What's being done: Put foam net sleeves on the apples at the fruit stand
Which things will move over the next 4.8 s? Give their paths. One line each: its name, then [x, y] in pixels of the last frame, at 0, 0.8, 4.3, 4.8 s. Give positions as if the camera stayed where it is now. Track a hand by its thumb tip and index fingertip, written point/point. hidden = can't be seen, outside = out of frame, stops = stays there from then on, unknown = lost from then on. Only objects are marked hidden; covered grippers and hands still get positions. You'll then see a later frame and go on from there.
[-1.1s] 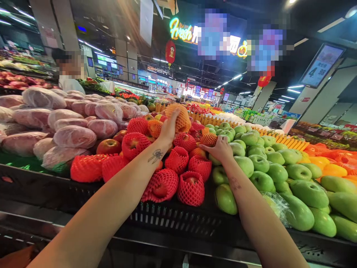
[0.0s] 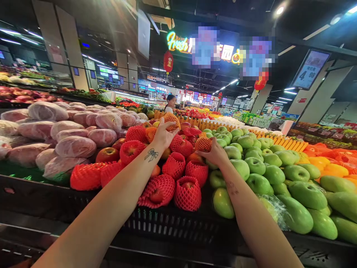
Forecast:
apple in orange foam net: [171, 122] [188, 135] stops
orange foam net sleeve: hidden hidden [210, 126] [217, 132]
left hand: [176, 124]/[164, 110] [190, 133]/[192, 126] [212, 119]/[209, 125] [203, 143]/[204, 142]
right hand: [195, 152]/[209, 140] [196, 150]/[207, 139] [203, 144]/[222, 127] [222, 141]/[225, 129]

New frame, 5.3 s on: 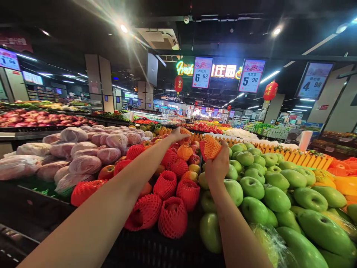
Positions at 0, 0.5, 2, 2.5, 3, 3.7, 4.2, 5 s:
apple in orange foam net: [185, 133] hidden [170, 147] stops
orange foam net sleeve: [211, 147] [208, 149] [190, 163] [199, 155] [198, 159] [198, 165] [200, 166] [195, 154]
yellow apple: hidden hidden hidden hidden hidden [178, 143] [180, 143] [185, 147]
left hand: [190, 137]/[184, 133] [192, 146]/[187, 135] unknown
right hand: [213, 158]/[220, 140] [210, 159]/[217, 141] [193, 166]/[196, 153] [199, 158]/[201, 154] [197, 159]/[199, 159] [198, 157]/[201, 158] [206, 151]/[207, 163] [196, 156]/[202, 159]

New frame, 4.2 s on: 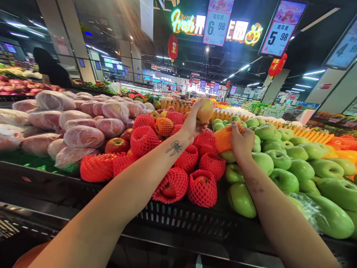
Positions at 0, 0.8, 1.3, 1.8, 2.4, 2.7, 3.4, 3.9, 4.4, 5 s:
orange foam net sleeve: [225, 138] [223, 125] [222, 130] [225, 120] [224, 125] [219, 125] [221, 117] [220, 123] [231, 117] [220, 115]
yellow apple: [204, 111] [212, 116] [214, 119] [225, 135] [213, 125] [209, 126] [212, 127] [215, 131] [230, 126] [216, 124]
left hand: [204, 97]/[210, 112] [204, 102]/[209, 97] [212, 106]/[217, 109] [234, 136]/[225, 139] [223, 133]/[211, 124] [217, 134]/[203, 120] [218, 129]/[212, 120] [209, 121]/[212, 125] [217, 123]/[216, 127] [217, 136]/[217, 113]
right hand: [233, 122]/[235, 135] [225, 126]/[231, 131] [223, 134]/[221, 126] [219, 135]/[227, 129] [218, 139]/[217, 121] [216, 138]/[213, 123] [212, 138]/[219, 121] [207, 140]/[222, 124] [220, 126]/[240, 122] [222, 121]/[226, 118]

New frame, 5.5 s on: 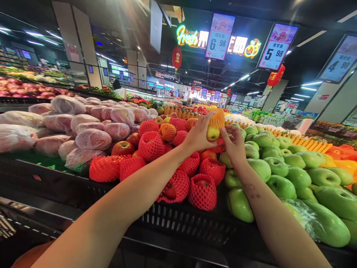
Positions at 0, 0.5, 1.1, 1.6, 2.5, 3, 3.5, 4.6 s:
orange foam net sleeve: [218, 121] [217, 124] [218, 125] [213, 123] [225, 130] [221, 131] [227, 127] [191, 113]
yellow apple: [213, 132] [214, 128] [214, 128] [209, 125] [222, 134] [216, 134] [224, 131] [187, 112]
left hand: [216, 141]/[215, 116] [222, 131]/[210, 126] [220, 130]/[211, 127] [217, 128]/[207, 121] [213, 130]/[224, 124] [211, 122]/[213, 125] [214, 121]/[216, 122] [191, 122]/[186, 105]
right hand: [222, 129]/[223, 129] [225, 128]/[224, 134] [217, 138]/[219, 143] [216, 137]/[218, 145] [217, 130]/[227, 130] [207, 140]/[220, 132] [216, 131]/[227, 128] [206, 147]/[213, 133]

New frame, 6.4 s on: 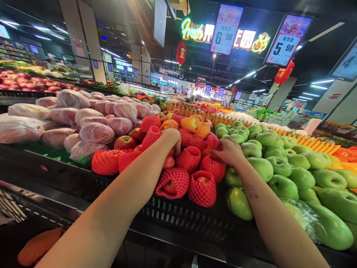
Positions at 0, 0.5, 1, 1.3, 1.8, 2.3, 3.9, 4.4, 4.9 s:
red foam net sleeve: [212, 143] [212, 149] [218, 138] [218, 137] [229, 140] [229, 142] [216, 127] [220, 138] [208, 143]
red apple: [172, 150] [174, 146] [179, 135] [196, 120] [208, 149] [200, 149] stops
right hand: [210, 151]/[216, 149] [213, 150]/[215, 145] [214, 138]/[218, 134] [223, 130]/[223, 139] [235, 131]/[238, 136] [233, 126]/[236, 132] [234, 123]/[228, 129] unknown

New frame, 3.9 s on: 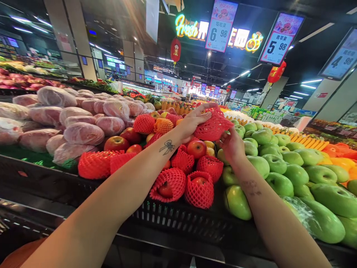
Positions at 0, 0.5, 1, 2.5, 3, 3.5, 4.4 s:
red foam net sleeve: [213, 125] [217, 137] [204, 142] [219, 132] [215, 123] [216, 119] hidden
red apple: [196, 148] [196, 148] [196, 148] [216, 134] [212, 126] [214, 122] hidden
left hand: [214, 113]/[218, 104] [212, 127]/[216, 127] [197, 136]/[197, 137] [212, 125]/[211, 130] [207, 121]/[212, 126] [209, 117]/[207, 121] unknown

